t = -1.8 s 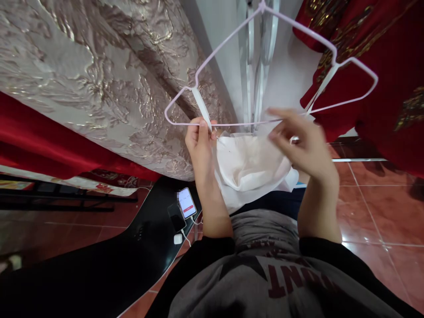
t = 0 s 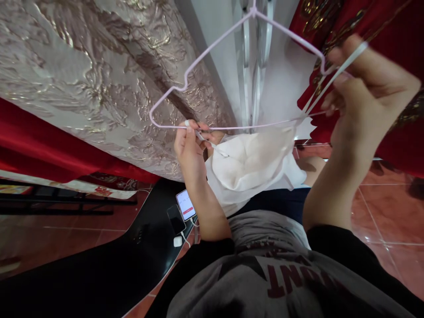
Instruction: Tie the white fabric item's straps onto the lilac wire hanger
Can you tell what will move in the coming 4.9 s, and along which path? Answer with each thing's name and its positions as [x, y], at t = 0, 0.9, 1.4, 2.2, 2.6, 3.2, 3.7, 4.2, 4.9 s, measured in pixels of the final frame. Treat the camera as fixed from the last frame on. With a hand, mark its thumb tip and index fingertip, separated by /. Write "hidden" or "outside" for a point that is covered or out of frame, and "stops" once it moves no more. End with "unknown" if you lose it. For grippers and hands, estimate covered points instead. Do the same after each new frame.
lilac wire hanger: [250, 72] [265, 77] [268, 78] [263, 72] [254, 74] [254, 74] [260, 75] [259, 77] [248, 76]
white fabric garment with straps: [252, 166] [238, 171] [247, 172] [269, 165] [251, 167] [251, 166] [246, 169] [241, 165] [248, 168]
left hand: [191, 120]/[196, 129] [159, 133]/[152, 129] [196, 100]/[200, 104] [197, 112]/[209, 129] [195, 115]/[206, 128] [201, 115]/[211, 129] [210, 131]/[218, 128] [123, 122]/[127, 105] [191, 118]/[198, 132]
right hand: [333, 82]/[350, 41] [270, 129]/[273, 127] [270, 133]/[273, 129] [342, 105]/[360, 84] [300, 110]/[322, 91] [307, 96]/[308, 55] [258, 137]/[257, 124] [262, 139]/[260, 125] [301, 118]/[291, 111]

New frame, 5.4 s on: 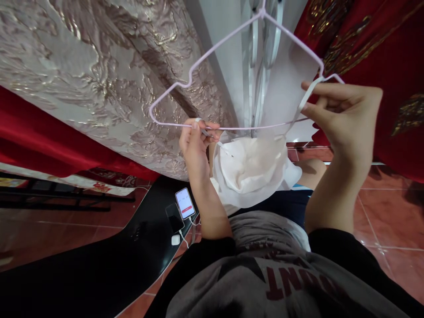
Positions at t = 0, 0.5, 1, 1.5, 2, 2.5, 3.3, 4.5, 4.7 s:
lilac wire hanger: [255, 73] [261, 74] [266, 76] [266, 76] [261, 73] [269, 75] [259, 76] [253, 73] [253, 71]
white fabric garment with straps: [252, 168] [271, 166] [245, 169] [245, 171] [249, 168] [274, 168] [247, 171] [256, 168] [252, 168]
left hand: [198, 117]/[205, 131] [202, 119]/[208, 132] [167, 140]/[164, 140] [183, 89]/[196, 95] [196, 117]/[203, 121] [196, 119]/[203, 130] [199, 119]/[205, 126] [201, 116]/[207, 126] [198, 115]/[204, 125]
right hand: [296, 111]/[300, 89] [366, 106]/[374, 87] [280, 132]/[284, 129] [271, 138]/[283, 131] [267, 143]/[273, 128] [350, 98]/[358, 87] [263, 143]/[264, 126] [301, 123]/[308, 108] [306, 119]/[298, 122]

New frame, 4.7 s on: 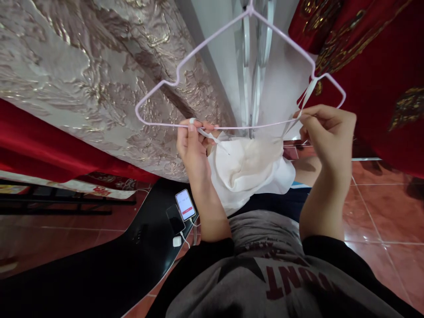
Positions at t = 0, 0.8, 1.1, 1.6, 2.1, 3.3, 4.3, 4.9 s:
lilac wire hanger: [244, 71] [252, 73] [256, 73] [256, 73] [259, 74] [255, 74] [253, 74] [258, 76]
white fabric garment with straps: [248, 168] [265, 167] [263, 167] [243, 170] [234, 172] [266, 162] [248, 168] [245, 172]
left hand: [191, 117]/[199, 127] [193, 118]/[201, 128] [198, 118]/[204, 127] [177, 136]/[170, 128] [168, 100]/[171, 95] [185, 118]/[192, 130] [189, 120]/[190, 130] [196, 134]/[207, 132]
right hand: [301, 117]/[294, 120] [319, 120]/[337, 95] [367, 124]/[394, 99] [263, 137]/[271, 124] [258, 150]/[270, 122] [341, 95]/[365, 68] [282, 129]/[289, 101] [260, 141]/[262, 124]

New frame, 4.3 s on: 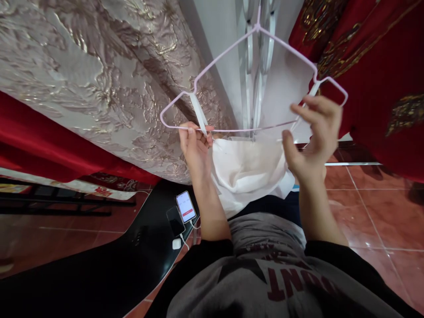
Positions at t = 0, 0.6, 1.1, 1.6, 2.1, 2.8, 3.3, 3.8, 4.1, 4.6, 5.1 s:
white fabric garment with straps: [250, 170] [248, 174] [238, 172] [250, 170] [254, 168] [249, 173] [235, 173] [246, 173] [249, 171] [269, 168] [252, 172]
left hand: [194, 123]/[194, 132] [201, 136]/[212, 135] [181, 131]/[181, 122] [190, 126]/[200, 133] [189, 125]/[198, 133] [195, 131]/[198, 133] [153, 119]/[154, 124] [175, 94]/[188, 94] [185, 122]/[178, 115] [205, 122]/[203, 128] [204, 123]/[202, 128]
right hand: [284, 133]/[290, 107] [261, 144]/[264, 128] [258, 149]/[259, 129] [279, 130]/[276, 113] [326, 79]/[339, 53] [282, 131]/[287, 109] [279, 136]/[290, 113] [280, 137]/[292, 112] [275, 137]/[288, 115] [357, 103]/[361, 96] [334, 88]/[342, 72]

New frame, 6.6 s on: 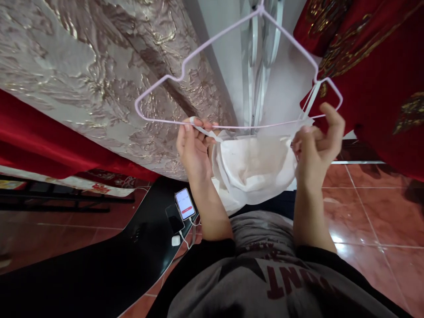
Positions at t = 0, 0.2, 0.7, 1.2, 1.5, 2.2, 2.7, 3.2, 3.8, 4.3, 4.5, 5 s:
lilac wire hanger: [249, 72] [252, 71] [264, 72] [264, 72] [267, 73] [267, 72] [268, 73] [262, 74] [266, 75] [263, 76] [257, 75] [258, 74]
white fabric garment with straps: [253, 166] [253, 168] [274, 164] [247, 170] [242, 168] [253, 170] [260, 165] [247, 170] [249, 171] [242, 167] [245, 171] [251, 167]
left hand: [188, 115]/[201, 126] [186, 115]/[201, 127] [199, 114]/[208, 127] [170, 133]/[165, 124] [176, 94]/[172, 84] [200, 117]/[206, 122] [196, 115]/[202, 127] [198, 119]/[208, 126] [134, 114]/[177, 115] [126, 130]/[142, 118] [185, 123]/[190, 123] [193, 112]/[206, 123]
right hand: [300, 129]/[314, 105] [300, 116]/[293, 118] [362, 100]/[379, 84] [280, 135]/[284, 118] [284, 132]/[286, 122] [298, 127]/[310, 114] [326, 92]/[335, 80] [264, 147]/[274, 119] [282, 129]/[285, 124] [277, 134]/[281, 123] [271, 137]/[273, 125] [296, 131]/[296, 123]

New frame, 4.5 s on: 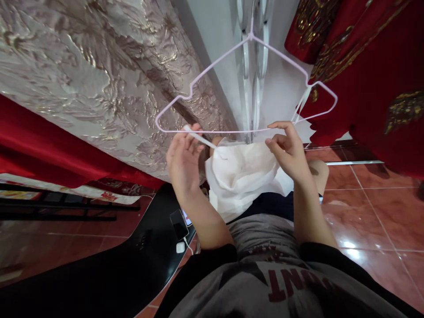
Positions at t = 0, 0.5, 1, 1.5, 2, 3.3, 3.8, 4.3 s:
lilac wire hanger: [248, 86] [248, 86] [254, 85] [264, 83] [267, 85] [261, 84] stops
white fabric garment with straps: [243, 174] [249, 171] [250, 171] [266, 174] [242, 175] [268, 168] [251, 171] [245, 171]
left hand: [185, 133]/[190, 132] [192, 123]/[204, 132] [201, 126]/[206, 133] [208, 127]/[212, 133] [157, 146]/[160, 143] [191, 121]/[200, 135] [193, 120]/[202, 135] [208, 142]/[216, 142]
right hand: [266, 141]/[267, 129] [290, 134]/[290, 126] [298, 112]/[295, 98] [324, 115]/[332, 105] [275, 129]/[278, 115] [340, 104]/[357, 87] [308, 105]/[322, 67] [265, 146]/[271, 122]

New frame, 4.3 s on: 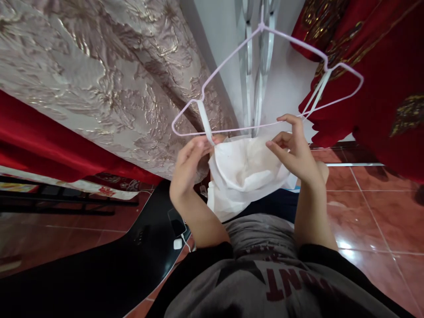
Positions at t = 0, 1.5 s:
left hand: [208, 139]/[216, 140] [196, 121]/[203, 132]
right hand: [266, 146]/[274, 122] [317, 118]/[320, 91]

